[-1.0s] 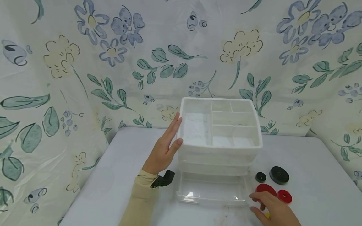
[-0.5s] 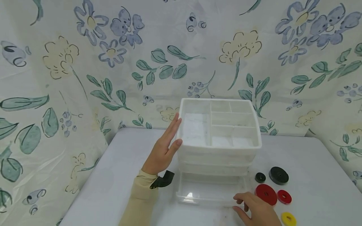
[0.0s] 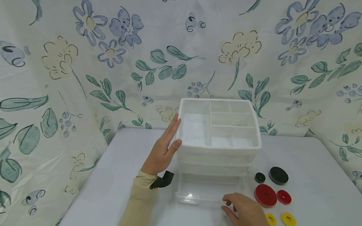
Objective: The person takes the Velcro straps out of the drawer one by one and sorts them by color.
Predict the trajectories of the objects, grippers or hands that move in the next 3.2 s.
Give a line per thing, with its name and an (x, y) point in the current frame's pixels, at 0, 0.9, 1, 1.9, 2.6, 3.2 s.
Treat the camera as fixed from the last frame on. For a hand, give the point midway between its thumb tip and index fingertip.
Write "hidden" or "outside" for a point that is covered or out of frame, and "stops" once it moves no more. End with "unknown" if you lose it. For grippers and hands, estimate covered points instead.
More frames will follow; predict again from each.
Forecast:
clear plastic drawer: (211, 190) (211, 190) (211, 190) (210, 183) (210, 178) (210, 178)
right hand: (213, 205) (204, 202) (205, 201) (205, 188) (206, 178) (206, 176)

